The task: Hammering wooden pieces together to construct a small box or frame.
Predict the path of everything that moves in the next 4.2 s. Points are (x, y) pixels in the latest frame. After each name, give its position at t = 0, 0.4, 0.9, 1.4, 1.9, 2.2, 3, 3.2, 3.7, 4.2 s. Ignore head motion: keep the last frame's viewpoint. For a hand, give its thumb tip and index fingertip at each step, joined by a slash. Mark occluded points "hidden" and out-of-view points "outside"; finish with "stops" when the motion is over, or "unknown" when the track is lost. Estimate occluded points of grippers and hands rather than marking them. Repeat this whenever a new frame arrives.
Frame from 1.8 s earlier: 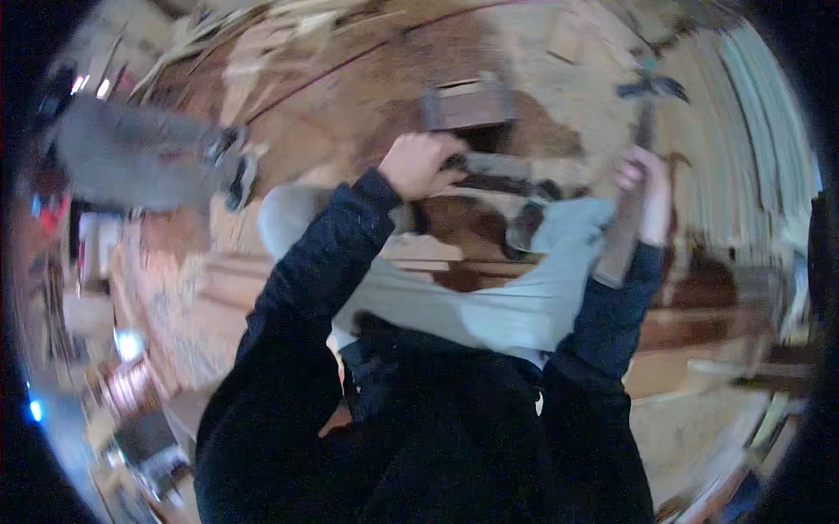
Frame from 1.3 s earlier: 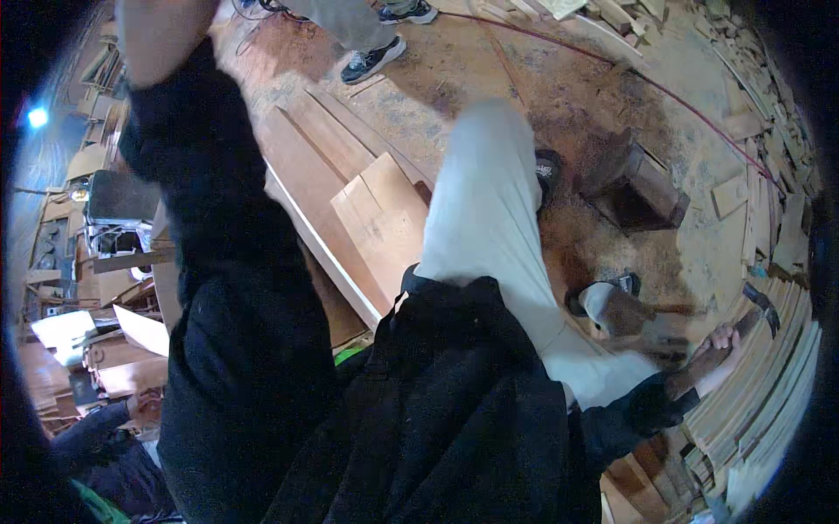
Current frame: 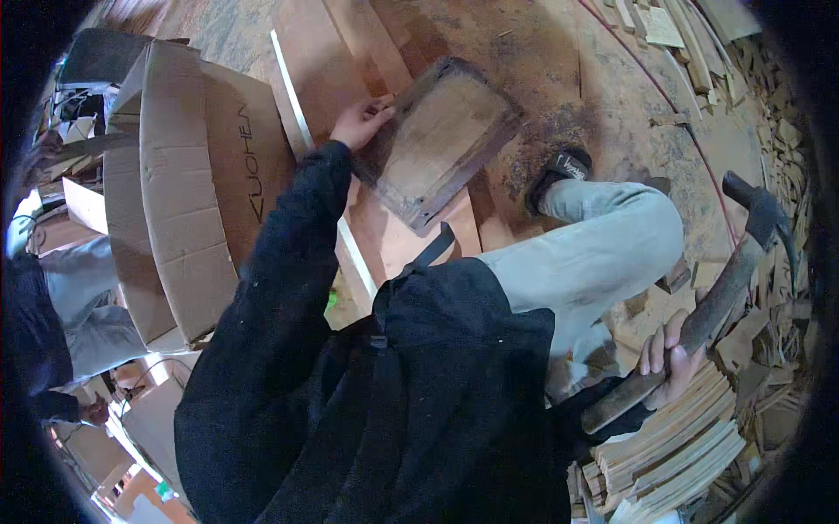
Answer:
claw hammer with wooden handle: (714, 304) (694, 316) (683, 337) (638, 235) (504, 143) (491, 87) (483, 120) (511, 79) (567, 149) (558, 158)
weathered rectangular wooden box: (435, 141) (442, 144) (429, 133) (425, 125) (428, 127) (423, 124) stops
left hand: (387, 115)/(380, 100) (414, 119)/(398, 104) (391, 112)/(385, 114) (387, 135)/(358, 122) (417, 142)/(401, 113) (416, 141)/(399, 112) unknown
right hand: (682, 348)/(700, 296) (663, 356)/(688, 310) (651, 368)/(673, 330) (607, 294)/(622, 232) (481, 148)/(487, 137) (469, 98)/(474, 91) (474, 132)/(473, 121) (486, 93)/(489, 79) (546, 152)/(552, 138) (538, 152)/(548, 145)

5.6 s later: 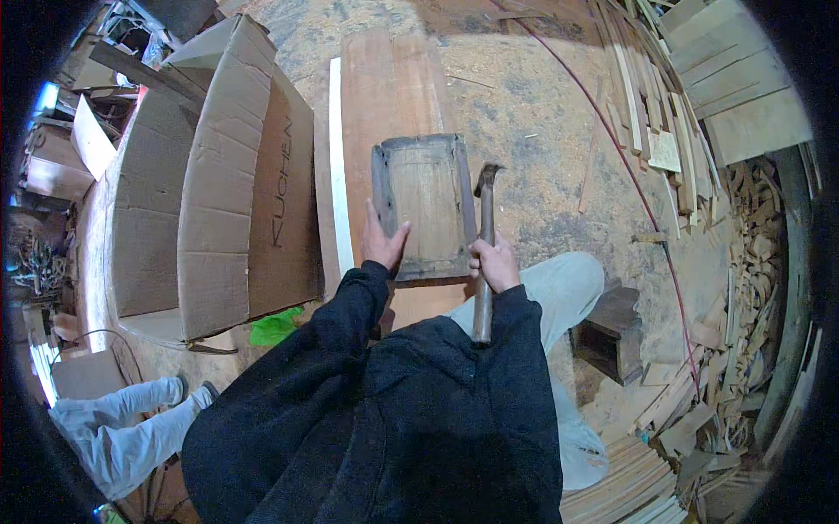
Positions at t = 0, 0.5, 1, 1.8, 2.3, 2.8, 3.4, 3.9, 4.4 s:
claw hammer with wooden handle: (486, 238) (517, 233) (504, 229) (478, 235) (461, 238) (525, 243) (492, 238) (504, 165) (553, 139)
weathered rectangular wooden box: (425, 207) (416, 205) (338, 176) (311, 152) (327, 157) (427, 208) stops
left hand: (405, 224)/(368, 201) (375, 193)/(368, 198) (281, 178)/(281, 176) (247, 170)/(254, 169) (266, 170)/(274, 168) (382, 191)/(384, 198) (409, 183)/(402, 173) (434, 186)/(424, 159) (435, 183)/(428, 156)
right hand: (473, 245)/(475, 235) (526, 217)/(517, 223) (506, 210)/(495, 216) (470, 214)/(464, 222) (452, 220)/(450, 228) (532, 232)/(523, 226) (486, 233)/(485, 228) (479, 201)/(486, 182) (516, 189)/(526, 187)

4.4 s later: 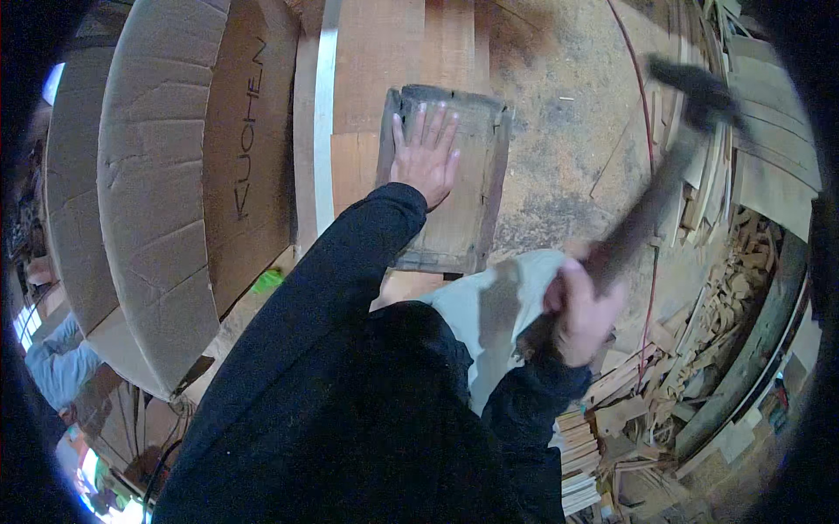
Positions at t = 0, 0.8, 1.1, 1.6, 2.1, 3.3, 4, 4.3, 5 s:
claw hammer with wooden handle: (640, 220) (599, 226) (620, 223) (520, 211) (633, 196) (543, 274) (553, 253) (551, 257) (562, 263)
right hand: (571, 260)/(582, 255) (532, 271)/(532, 253) (548, 278)/(557, 272) (489, 255)/(491, 259) (582, 231)/(594, 223) (539, 287)/(544, 280) (553, 260)/(559, 250) (553, 263)/(558, 251) (559, 268)/(565, 255)

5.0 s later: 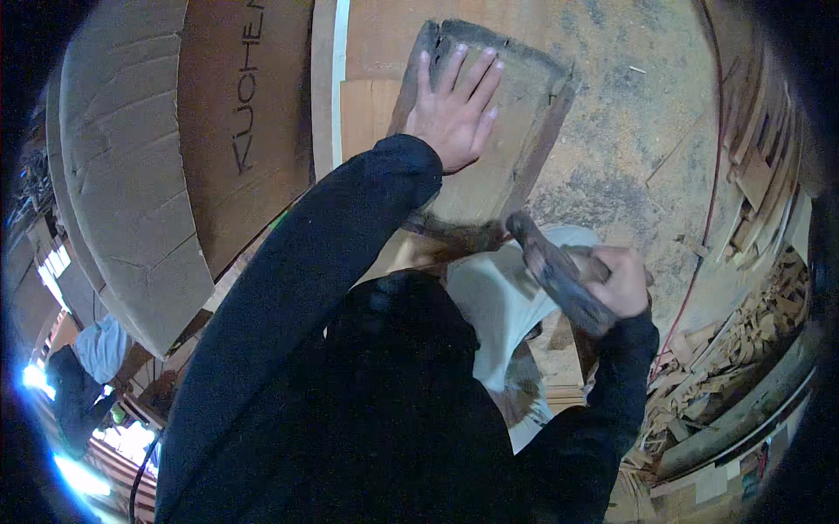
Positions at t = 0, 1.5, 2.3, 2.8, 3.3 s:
claw hammer with wooden handle: (587, 269) (606, 248) (598, 237) (582, 237) (668, 216)
right hand: (583, 275)/(593, 260) (597, 247)/(609, 246) (590, 246)/(601, 231) (578, 250)/(584, 234) (628, 213)/(641, 181)

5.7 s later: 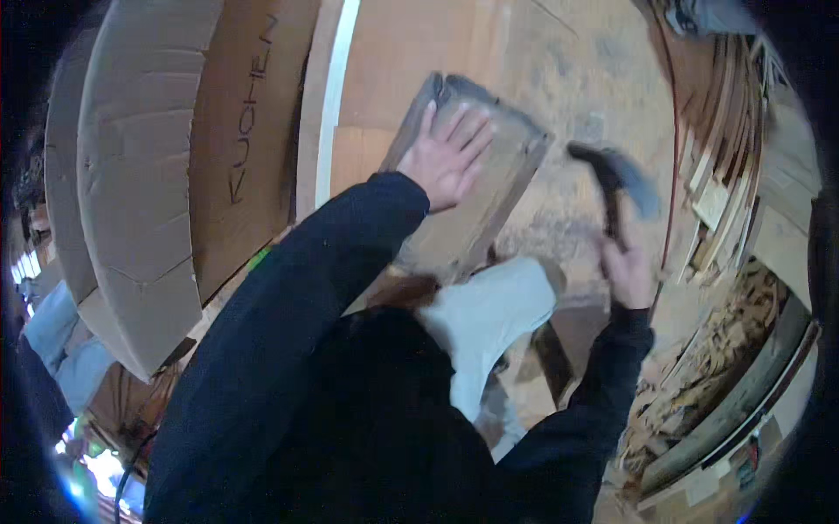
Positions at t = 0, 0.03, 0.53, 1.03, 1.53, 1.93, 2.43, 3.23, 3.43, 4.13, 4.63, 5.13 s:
claw hammer with wooden handle: (616, 223) (629, 221) (620, 228) (557, 393) (478, 422) (471, 430) (478, 432) (593, 466) (574, 431) (492, 203) (503, 208) (459, 156)
weathered rectangular wooden box: (460, 177) (456, 177) (462, 180) (453, 186) (420, 135) (533, 181) (406, 174) (406, 177) (387, 176) hidden hidden (390, 170)
left hand: (476, 161)/(492, 125) (476, 158)/(491, 122) (478, 165)/(494, 132) (472, 144)/(476, 103) (433, 57)/(420, 55) (506, 111)/(504, 40) (325, 227)/(345, 218) (412, 128)/(412, 100) (417, 132)/(416, 95) unknown
right hand: (601, 234)/(605, 223) (619, 235)/(620, 223) (604, 240)/(610, 218) (537, 401)/(558, 380) (474, 422)/(482, 414) (471, 428)/(486, 416) (481, 433)/(490, 421) (585, 463)/(602, 450) (556, 422)/(575, 415) (516, 124)/(515, 165) (521, 121)/(527, 159) (466, 48)/(475, 93)

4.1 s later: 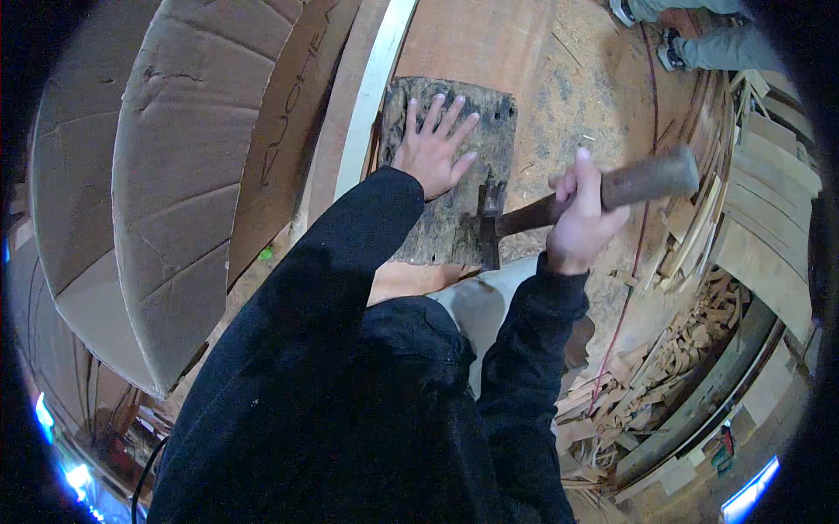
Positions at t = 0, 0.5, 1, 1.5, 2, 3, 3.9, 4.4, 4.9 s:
claw hammer with wooden handle: (564, 206) (575, 209) (559, 169) (581, 260) (584, 306) (575, 377) (573, 448) (596, 437) (586, 412)
weathered rectangular wooden box: hidden hidden (444, 171) (467, 185) (468, 187) (420, 198) (445, 260) stops
right hand: (587, 153)/(584, 181) (595, 153)/(594, 178) (580, 100)/(577, 130) (683, 212)/(667, 217) (654, 318)/(640, 318) (619, 460)/(602, 442) (616, 521)/(604, 506) (640, 522)/(628, 511) (636, 496)/(623, 488)

